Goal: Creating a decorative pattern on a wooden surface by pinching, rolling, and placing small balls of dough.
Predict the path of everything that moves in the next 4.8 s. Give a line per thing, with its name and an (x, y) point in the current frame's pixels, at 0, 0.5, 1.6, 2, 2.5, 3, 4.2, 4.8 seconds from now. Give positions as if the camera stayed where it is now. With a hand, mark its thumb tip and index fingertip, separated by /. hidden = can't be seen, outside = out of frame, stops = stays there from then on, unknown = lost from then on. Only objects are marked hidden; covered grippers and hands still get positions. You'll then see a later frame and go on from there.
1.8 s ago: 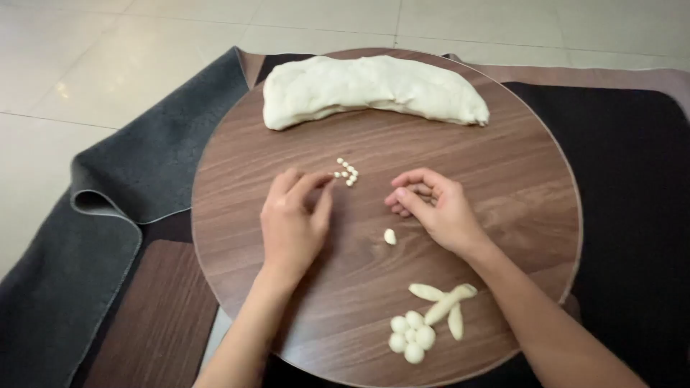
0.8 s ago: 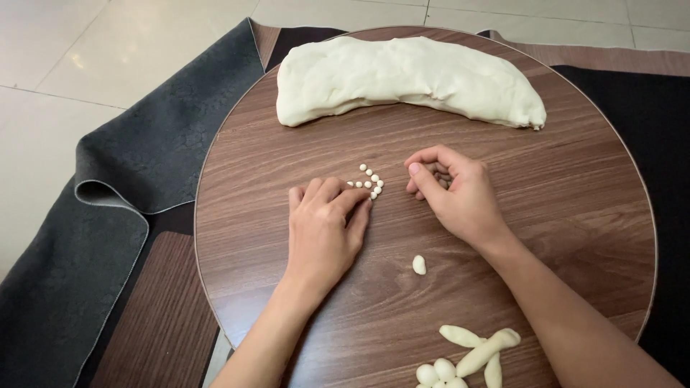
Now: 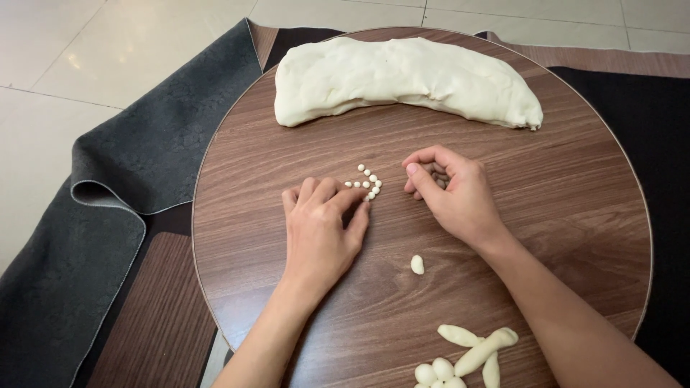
left hand: (365, 208)/(366, 201) (354, 201)/(356, 196) (366, 205)/(365, 202) (366, 207)/(363, 204) (364, 206)/(364, 203) (324, 188)/(333, 184) (443, 231)/(450, 220) (434, 231)/(445, 226)
right hand: (412, 164)/(403, 164) (412, 165)/(404, 163) (411, 166)/(402, 164) (411, 166)/(402, 164) (410, 166)/(402, 164) (414, 163)/(406, 159) (448, 213)/(441, 199) (441, 222)/(435, 205)

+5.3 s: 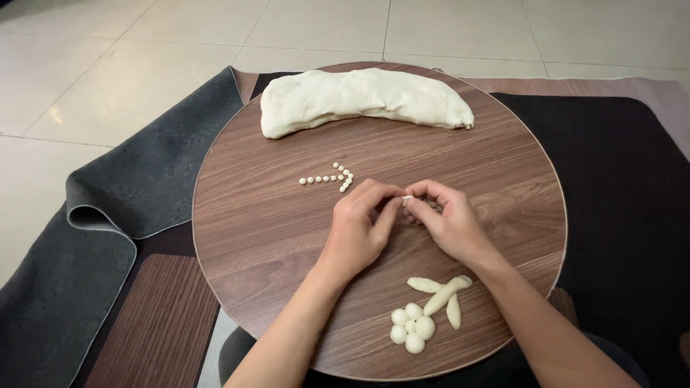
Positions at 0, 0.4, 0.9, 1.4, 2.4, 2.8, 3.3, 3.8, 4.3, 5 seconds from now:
small lump of dough: (408, 200) (421, 212) (407, 226) (393, 239) stops
tiny dough ball: hidden (394, 192) (391, 186) (394, 191) (400, 200) stops
left hand: (399, 200)/(404, 196) (389, 194)/(393, 188) (380, 190)/(391, 184) (396, 206)/(403, 196) (393, 198)/(397, 193) (404, 206)/(404, 196) (393, 198)/(396, 197) (393, 199)/(401, 195) (401, 208)/(404, 199) (397, 203)/(402, 199)
right hand: (407, 199)/(400, 195) (419, 196)/(410, 214) (379, 243)/(388, 240) (404, 199)/(403, 182) (406, 197)/(399, 188) (405, 198)/(404, 184) (403, 204)/(401, 190) (409, 195)/(404, 186) (406, 197)/(404, 186) (407, 197)/(406, 179)

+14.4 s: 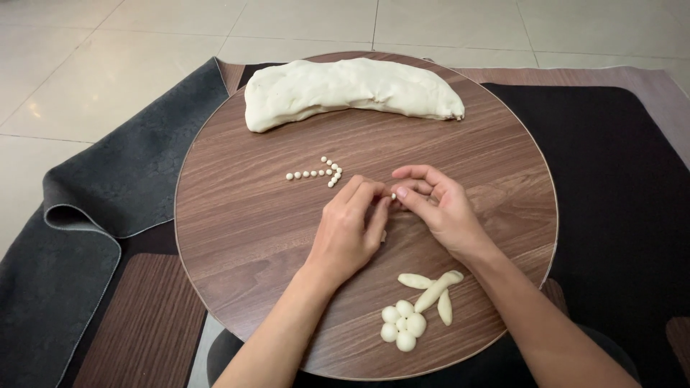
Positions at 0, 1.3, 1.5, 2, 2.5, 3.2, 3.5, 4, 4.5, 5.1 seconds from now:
tiny dough ball: (394, 196) (393, 195) (393, 197) (393, 198) (296, 183) hidden hidden hidden (368, 163) (367, 161)
left hand: (385, 200)/(388, 197) (391, 204)/(399, 190) (392, 205)/(392, 193) (390, 204)/(391, 196) (292, 188)/(294, 183) (329, 149)/(329, 145) (347, 167)/(350, 157) (350, 170)/(355, 159) (327, 162)/(331, 148) (330, 163)/(335, 150)
right hand: (398, 191)/(395, 169) (398, 192)/(396, 170) (400, 193)/(398, 169) (402, 193)/(397, 176) (395, 201)/(386, 197) (371, 160)/(367, 155) (362, 171)/(356, 164) (363, 177)/(359, 163) (373, 158)/(366, 154) (368, 168)/(366, 152)

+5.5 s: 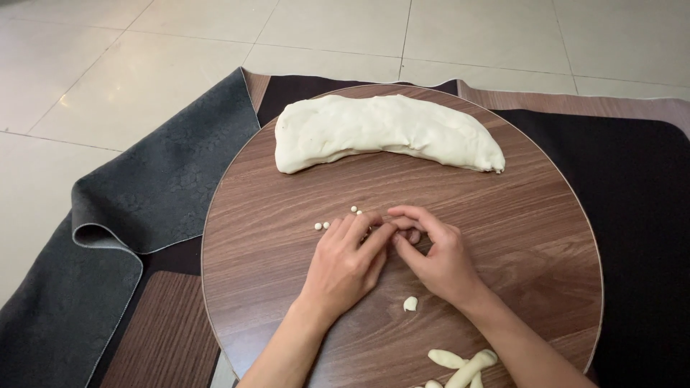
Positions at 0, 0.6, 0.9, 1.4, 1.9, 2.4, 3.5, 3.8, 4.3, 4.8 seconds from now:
small lump of dough: (410, 304) (410, 304) (410, 304) (410, 304) (410, 304) (410, 304) (410, 304) (417, 302) (428, 299) (425, 280)
tiny dough ball: hidden hidden hidden hidden hidden hidden (386, 222) (434, 231) hidden hidden
left hand: (382, 239)/(393, 230) (380, 238)/(390, 233) (382, 240)/(397, 231) (386, 238)/(393, 233) (379, 232)/(383, 223) (382, 239)/(389, 232) (387, 224)/(382, 222) (431, 233)/(430, 230) (323, 235)/(326, 225) (344, 228)/(350, 219)
right hand: (397, 238)/(390, 212) (396, 238)/(391, 213) (396, 238)/(389, 213) (395, 236)/(388, 212) (405, 219)/(397, 207) (385, 239)/(382, 212) (410, 301)/(400, 284) (422, 296)/(422, 296) (431, 311)/(419, 297) (430, 283)/(423, 280)

